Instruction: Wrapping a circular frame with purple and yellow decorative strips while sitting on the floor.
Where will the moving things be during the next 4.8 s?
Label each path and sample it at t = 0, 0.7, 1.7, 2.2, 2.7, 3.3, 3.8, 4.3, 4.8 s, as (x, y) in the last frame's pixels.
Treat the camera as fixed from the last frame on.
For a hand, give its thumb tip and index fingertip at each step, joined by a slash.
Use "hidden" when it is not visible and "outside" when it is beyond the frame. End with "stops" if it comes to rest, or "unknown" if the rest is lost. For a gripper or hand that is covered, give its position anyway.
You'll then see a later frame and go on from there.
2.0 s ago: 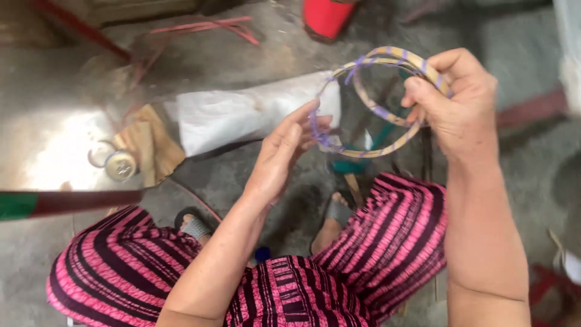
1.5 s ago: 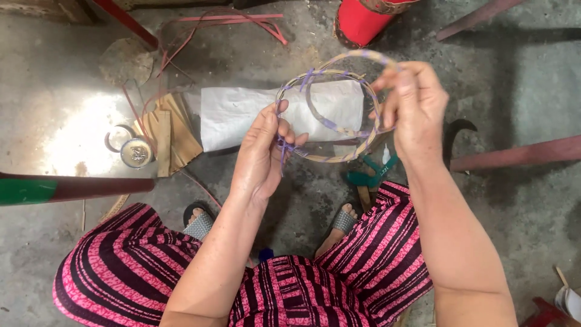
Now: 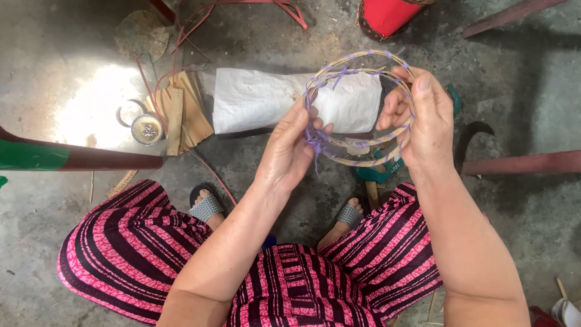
bamboo hoop with thick purple binding: (360, 116) (366, 103) (355, 111) (348, 116) (329, 110) (338, 118) (327, 103) (336, 114) (339, 119)
bamboo hoop with purple spiral: (361, 98) (364, 101) (352, 112) (339, 119) (303, 136) (308, 142) (287, 123) (295, 125) (304, 138)
left hand: (305, 112)/(313, 92) (313, 120)/(324, 96) (310, 120)/(322, 97) (317, 122)/(332, 114) (306, 118)/(310, 109) (314, 123)/(318, 116) (315, 123)/(318, 116) (323, 127)/(327, 120) (323, 127)/(327, 124)
right hand: (426, 79)/(398, 69) (409, 84)/(414, 58) (394, 85)/(389, 73) (385, 87)/(381, 64) (343, 126)/(341, 119) (356, 117)/(353, 113) (343, 131)/(350, 132) (344, 132)/(351, 134) (351, 114)/(346, 122)

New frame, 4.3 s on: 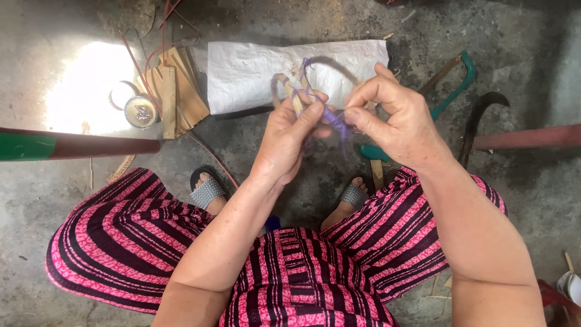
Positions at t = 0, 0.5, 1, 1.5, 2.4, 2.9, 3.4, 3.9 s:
bamboo hoop with thick purple binding: (336, 91) (340, 96) (340, 96) (337, 83) (342, 91) (325, 73) (317, 87) (337, 97)
bamboo hoop with purple spiral: (290, 104) (301, 119) (301, 117) (295, 115) (292, 113) (276, 106) (287, 116) (292, 123)
left hand: (321, 106)/(326, 98) (321, 106)/(326, 102) (315, 99)/(323, 97) (311, 99)/(320, 93) (315, 101)/(322, 100) (299, 98)/(305, 91) (307, 101)/(313, 91) (322, 115)/(317, 120)
right hand: (345, 112)/(352, 113) (353, 90)/(348, 99) (346, 108)/(341, 105) (353, 99)/(342, 90) (354, 91)/(348, 88) (335, 140)/(349, 103) (340, 115)/(341, 112) (342, 110)/(343, 82)

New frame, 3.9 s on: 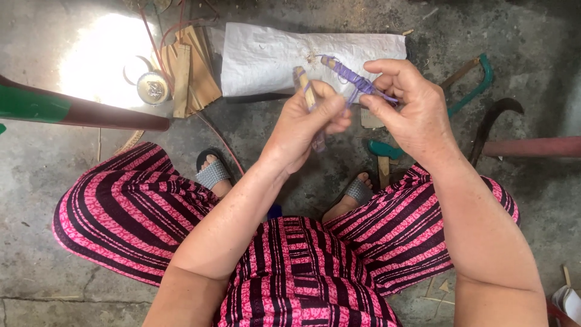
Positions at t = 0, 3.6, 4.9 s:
bamboo hoop with thick purple binding: (359, 84) (386, 48) (375, 38)
bamboo hoop with purple spiral: (310, 107) hidden (348, 116)
left hand: (342, 101)/(335, 106) (255, 117)/(289, 106) (337, 81)/(350, 86)
right hand: (362, 98)/(367, 69) (415, 78)/(404, 86) (362, 100)/(358, 93)

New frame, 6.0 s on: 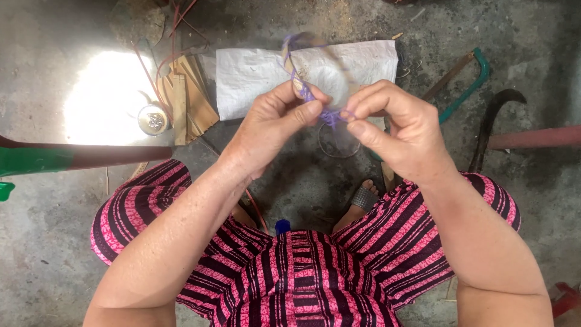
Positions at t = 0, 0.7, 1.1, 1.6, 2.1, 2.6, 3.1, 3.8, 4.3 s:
bamboo hoop with thick purple binding: (320, 77) (324, 52) (326, 72) (322, 79) (306, 49) (312, 46) (299, 47) (295, 44) (366, 95)
left hand: (320, 106)/(326, 100) (320, 106)/(326, 96) (332, 120)/(337, 113) (319, 102)/(324, 89) (303, 81)/(308, 73) (302, 80)/(308, 76) (269, 60)/(276, 48) (295, 74)/(299, 70) (351, 148)/(360, 145)
right hand: (348, 123)/(354, 121) (352, 106)/(356, 103) (344, 101)/(345, 101) (328, 128)/(353, 110) (341, 124)/(351, 127) (345, 121)/(338, 120) (343, 114)/(338, 114) (319, 172)/(310, 170) (363, 82)/(359, 83)

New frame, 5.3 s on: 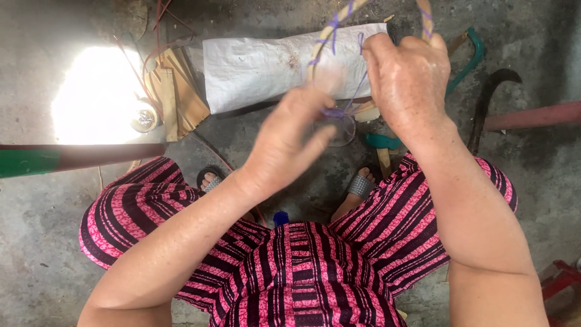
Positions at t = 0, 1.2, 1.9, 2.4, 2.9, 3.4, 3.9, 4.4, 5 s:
bamboo hoop with thick purple binding: (372, 53) (354, 68) (326, 55) (310, 71) (338, 91) (330, 97) (319, 80) (336, 131) (341, 137)
left hand: (326, 131)/(335, 88) (323, 118)/(349, 115) (310, 89)/(320, 76) (313, 104)/(312, 85) (327, 129)/(335, 129) (334, 126)/(338, 121) (309, 88)/(310, 88) (329, 118)/(341, 112) (326, 117)/(341, 125)
right hand: (367, 47)/(371, 53) (358, 72)/(359, 74) (315, 99)/(309, 96) (326, 121)/(323, 132) (346, 88)/(345, 95) (343, 71)/(347, 55) (305, 126)/(310, 93) (333, 105)/(337, 101) (350, 86)/(355, 89)

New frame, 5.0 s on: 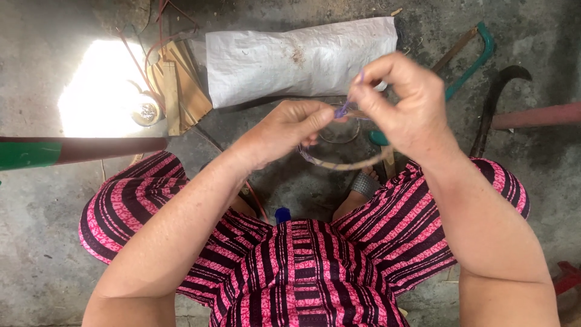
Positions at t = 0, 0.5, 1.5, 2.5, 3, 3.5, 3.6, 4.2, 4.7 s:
bamboo hoop with thick purple binding: (345, 136) (336, 129) (335, 110) (305, 65) (339, 97) (339, 78) (340, 78) (335, 72) (334, 103)
left hand: (329, 116)/(345, 123) (323, 121)/(335, 117) (331, 130)/(351, 120) (306, 90)/(312, 66) (336, 128)/(333, 136) (317, 115)/(344, 112) (316, 119)/(348, 109) (305, 86)/(314, 85) (324, 111)/(331, 111)
right hand: (355, 83)/(360, 87) (340, 109)/(344, 111) (336, 89)/(332, 93) (339, 112)/(346, 120) (343, 97)/(348, 110) (341, 98)/(348, 100) (339, 97)/(346, 102) (315, 107)/(325, 79) (340, 86)/(349, 92)

